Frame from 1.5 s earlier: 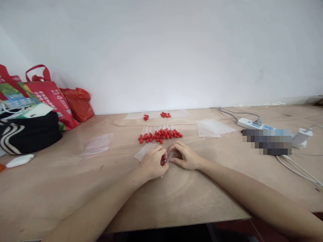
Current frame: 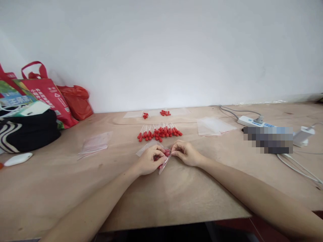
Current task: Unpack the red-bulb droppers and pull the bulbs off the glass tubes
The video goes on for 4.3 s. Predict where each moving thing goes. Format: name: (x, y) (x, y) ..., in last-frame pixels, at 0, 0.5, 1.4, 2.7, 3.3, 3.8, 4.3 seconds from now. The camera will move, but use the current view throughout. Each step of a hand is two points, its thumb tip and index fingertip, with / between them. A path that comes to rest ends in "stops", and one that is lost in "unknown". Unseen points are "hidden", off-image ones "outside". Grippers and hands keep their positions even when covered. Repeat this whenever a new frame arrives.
clear zip bag: (153, 153) (154, 152) (153, 152) (161, 156) (165, 156) stops
bunch of red-bulb droppers: (160, 157) (161, 157) (162, 154) (163, 156) (168, 155) (168, 154) (173, 154)
left hand: (167, 158)/(166, 163) (167, 159)/(166, 163) (165, 157)/(164, 162) (158, 148)/(158, 153) (158, 163)/(161, 152) (158, 160)/(160, 154) (159, 160)/(161, 153)
right hand: (172, 153)/(173, 154) (172, 153)/(173, 155) (170, 157)/(169, 158) (172, 160)/(170, 164) (175, 156)/(170, 152) (172, 159)/(171, 151) (176, 163)/(171, 152)

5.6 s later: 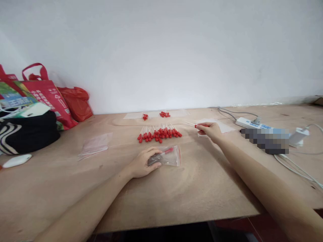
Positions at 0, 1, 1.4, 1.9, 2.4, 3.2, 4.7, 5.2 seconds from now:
clear zip bag: (167, 157) (167, 158) (166, 158) (166, 157) (169, 155) (164, 160) (99, 144) (98, 143)
bunch of red-bulb droppers: (196, 126) (185, 131) (181, 132) stops
red dropper bulb 1: (169, 151) (170, 152) (170, 152) (172, 151) (199, 124) (191, 131) stops
left hand: (160, 164)/(163, 154) (160, 164)/(163, 155) (160, 164)/(163, 155) (161, 166)/(165, 151) (163, 168)/(166, 157) (178, 160)/(176, 155) (110, 150)/(112, 138) (170, 157)/(176, 150)
right hand: (197, 127)/(197, 127) (191, 125)/(187, 132) (179, 151)/(179, 152) (173, 152)/(176, 152) (199, 125)/(202, 126) (201, 133)/(199, 132) (190, 132)/(191, 132) (190, 132)/(191, 134)

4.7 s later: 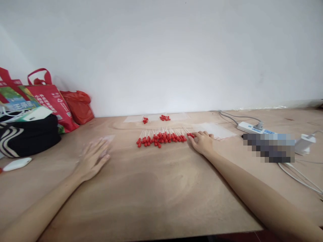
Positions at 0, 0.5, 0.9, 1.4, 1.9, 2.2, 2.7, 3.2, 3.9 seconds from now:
red dropper bulb 2: (189, 135) (190, 135) (177, 141) (171, 154) (168, 158) (169, 158) (173, 145) stops
glass tube 2: (185, 130) (185, 131) (167, 136) (164, 152) (162, 154) (161, 154) (153, 142) (152, 142) (151, 150)
left hand: (109, 155)/(111, 142) (169, 164)/(176, 156) (161, 154)/(164, 142) (163, 153)/(164, 154) (162, 156)/(163, 159) (158, 155)/(158, 160) (150, 150)/(154, 148) (148, 150)/(151, 149) (156, 158)/(156, 146)
right hand: (190, 137)/(192, 136) (190, 137)/(192, 139) (182, 143)/(182, 144) (170, 157)/(169, 151) (170, 159)/(172, 161) (175, 156)/(176, 160) (176, 146)/(175, 146) (175, 147)/(177, 146) (178, 137)/(177, 133)

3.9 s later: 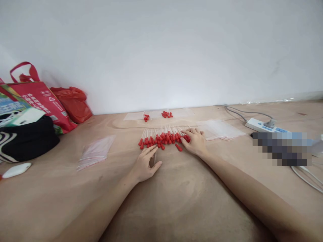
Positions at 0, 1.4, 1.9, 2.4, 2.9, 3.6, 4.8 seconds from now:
red dropper bulb 3: (186, 138) (171, 166) (191, 151) (194, 134) (183, 145) stops
red dropper bulb 4: hidden hidden hidden hidden hidden (193, 136) (169, 163)
glass tube 3: (180, 132) (166, 167) (148, 157) (152, 146) (155, 156) (156, 159) (156, 159)
glass tube 4: hidden hidden hidden hidden hidden (187, 131) (163, 162)
left hand: (160, 162)/(160, 148) (163, 164)/(165, 165) (145, 159)/(148, 157) (146, 154)/(152, 148) (160, 157)/(159, 151) (149, 158)/(154, 150) (163, 161)/(163, 163)
right hand: (183, 138)/(182, 133) (172, 166)/(170, 163) (189, 152)/(187, 151) (195, 137)/(196, 137) (184, 146)/(185, 147) (193, 138)/(194, 137) (171, 163)/(169, 161)

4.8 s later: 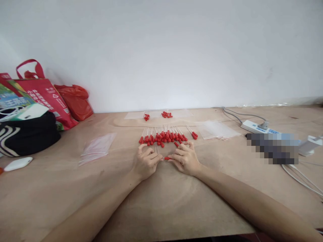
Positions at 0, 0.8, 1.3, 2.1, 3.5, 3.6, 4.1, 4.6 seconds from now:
red dropper bulb 4: (168, 159) (175, 150) (176, 146) (172, 145) stops
red dropper bulb 5: hidden hidden hidden (195, 134) (170, 155) (169, 155) (171, 158) (188, 139)
glass tube 4: (163, 159) (154, 151) (153, 144) (156, 154) stops
glass tube 5: hidden hidden hidden (190, 130) (163, 154) (163, 155) (163, 158) (150, 142)
left hand: (162, 157)/(162, 159) (151, 153)/(153, 152) (148, 150)/(153, 145) (152, 156)/(157, 146) (161, 155)/(162, 155) (161, 155)/(162, 156) (158, 156)/(161, 159) (144, 151)/(149, 142)
right hand: (170, 159)/(168, 158) (178, 151)/(175, 149) (174, 146)/(175, 147) (194, 134)/(196, 134) (170, 157)/(168, 151) (170, 157)/(168, 153) (173, 159)/(171, 159) (187, 141)/(187, 138)

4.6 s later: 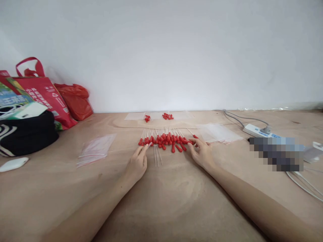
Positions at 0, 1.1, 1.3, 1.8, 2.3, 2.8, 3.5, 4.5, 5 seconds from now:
red dropper bulb 1: (195, 137) (196, 136) (197, 133) (171, 157) (169, 162) (170, 164) (186, 148) (186, 145) hidden
glass tube 1: (191, 132) (191, 132) (190, 133) (163, 157) (163, 162) (163, 164) (152, 154) (156, 157) (155, 156)
glass tube 5: (150, 145) (155, 156) (156, 158) (156, 158) (156, 158) (156, 158) (156, 158) (156, 158) hidden
left hand: (145, 153)/(150, 145) (152, 158)/(154, 149) (153, 158)/(156, 148) (158, 159)/(162, 154) (161, 161)/(162, 163) (161, 162)/(162, 165) (149, 156)/(150, 156) (159, 168)/(156, 152) (157, 163)/(156, 147)
right hand: (189, 144)/(188, 141) (196, 138)/(199, 140) (199, 135)/(199, 136) (175, 159)/(173, 157) (171, 164)/(170, 162) (173, 167)/(174, 167) (186, 150)/(185, 150) (186, 138)/(188, 138) (183, 138)/(184, 140)

